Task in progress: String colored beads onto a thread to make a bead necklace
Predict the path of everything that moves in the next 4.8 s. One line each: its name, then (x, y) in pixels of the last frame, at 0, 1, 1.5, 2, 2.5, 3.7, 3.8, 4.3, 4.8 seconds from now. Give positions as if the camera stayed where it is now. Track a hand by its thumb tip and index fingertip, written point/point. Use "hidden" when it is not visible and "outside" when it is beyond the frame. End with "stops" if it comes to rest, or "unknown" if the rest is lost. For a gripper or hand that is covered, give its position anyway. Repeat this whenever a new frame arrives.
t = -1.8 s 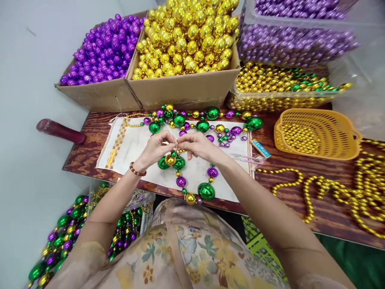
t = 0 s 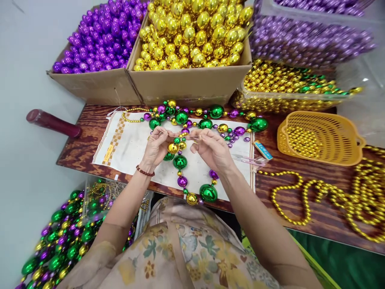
green, purple and gold bead necklace: (180, 164) (183, 165) (183, 165) (182, 164) (181, 165) (190, 168) (189, 168) (186, 165) (183, 166)
pink thread snips: (253, 161) (253, 161) (253, 161) (253, 161) (253, 161) (253, 161) (253, 161) (246, 160) (199, 150)
left hand: (170, 130)/(164, 134) (183, 140)/(177, 139) (179, 143)/(173, 142) (175, 139)/(170, 141) (172, 137)/(169, 139) (186, 147)/(180, 146) (188, 146)/(181, 145) (182, 136)/(174, 135) (178, 137)/(172, 137)
right hand: (199, 134)/(200, 140) (171, 118)/(168, 116) (182, 144)/(181, 148) (174, 140)/(173, 141) (183, 136)/(181, 139) (200, 134)/(198, 135) (220, 143)/(217, 144) (244, 160)/(245, 159) (199, 152)/(194, 149)

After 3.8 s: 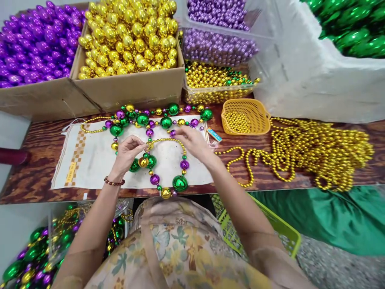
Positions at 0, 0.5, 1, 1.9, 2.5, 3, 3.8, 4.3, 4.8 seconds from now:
green, purple and gold bead necklace: (152, 165) (151, 163) (149, 164) (148, 164) (152, 163) (150, 163) (150, 163) (151, 163) (135, 168)
pink thread snips: (212, 145) (204, 147) (160, 146) (148, 150) (171, 144) (188, 146) (209, 150) stops
blue lighter: (214, 135) (214, 135) (214, 135) (214, 135) (214, 135) (214, 135) (211, 133) (164, 145) (119, 157)
left hand: (147, 145)/(142, 145) (142, 137)/(136, 137) (139, 139)/(134, 140) (141, 140)/(138, 141) (142, 142)/(138, 143) (80, 165)/(76, 166) (120, 183)/(119, 177) (145, 165)/(144, 161) (113, 165)/(115, 155)
right hand: (176, 136)/(175, 138) (203, 146)/(204, 146) (161, 148)/(158, 147) (148, 152)/(151, 155) (174, 146)/(173, 149) unknown

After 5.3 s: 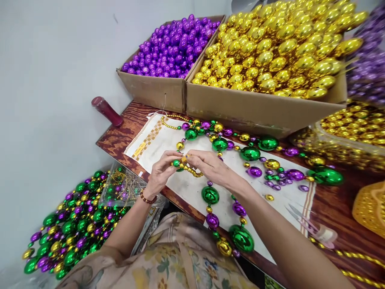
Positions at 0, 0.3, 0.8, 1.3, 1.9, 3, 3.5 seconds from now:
green, purple and gold bead necklace: (208, 189) (208, 187) (209, 185) (210, 185) (207, 184) (222, 187) (226, 194)
blue lighter: (187, 159) (193, 150) (193, 146) hidden hidden (288, 180) (286, 179)
left hand: (176, 166)/(181, 159) (175, 162)/(175, 157) (173, 160)/(174, 155) (175, 159)/(175, 153) (177, 161)/(175, 155) (189, 162)/(191, 154) (213, 149)/(216, 140)
right hand: (185, 155)/(192, 167) (182, 155)/(187, 154) (191, 150)/(184, 154) (178, 145)/(188, 160) (180, 148)/(191, 161) (282, 181)/(278, 177) (280, 181)/(274, 171)

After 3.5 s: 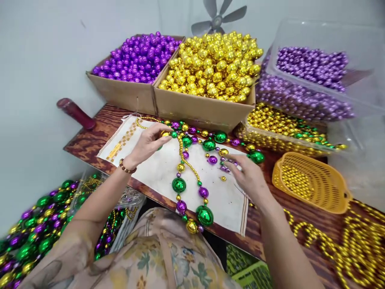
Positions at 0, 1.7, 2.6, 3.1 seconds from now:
green, purple and gold bead necklace: (182, 173) (256, 178) (237, 213) (223, 221)
blue lighter: (229, 161) (250, 174) stops
left hand: (172, 139)/(174, 133) (196, 206)/(208, 205) (127, 193)/(127, 177) (127, 193)/(128, 177)

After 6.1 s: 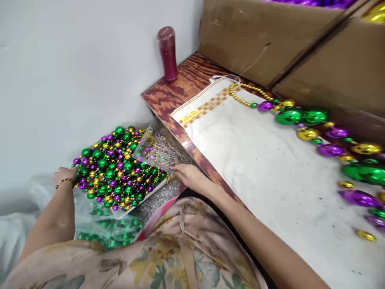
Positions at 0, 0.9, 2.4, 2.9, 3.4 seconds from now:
maroon drink bottle: (168, 55) (168, 55) (166, 57) (214, 73) (332, 115)
left hand: (85, 163)/(64, 168) (268, 52)/(266, 56) (181, 68)/(157, 62) unknown
right hand: (175, 171)/(170, 173) (231, 204)/(217, 198) (329, 234)/(318, 238) (320, 239)/(307, 236) outside

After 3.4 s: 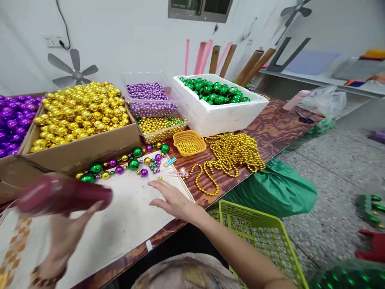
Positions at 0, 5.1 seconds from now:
stacked clear tubs of light purple beads: (149, 97) outside
right hand: (151, 204)/(148, 185) outside/(17, 165)

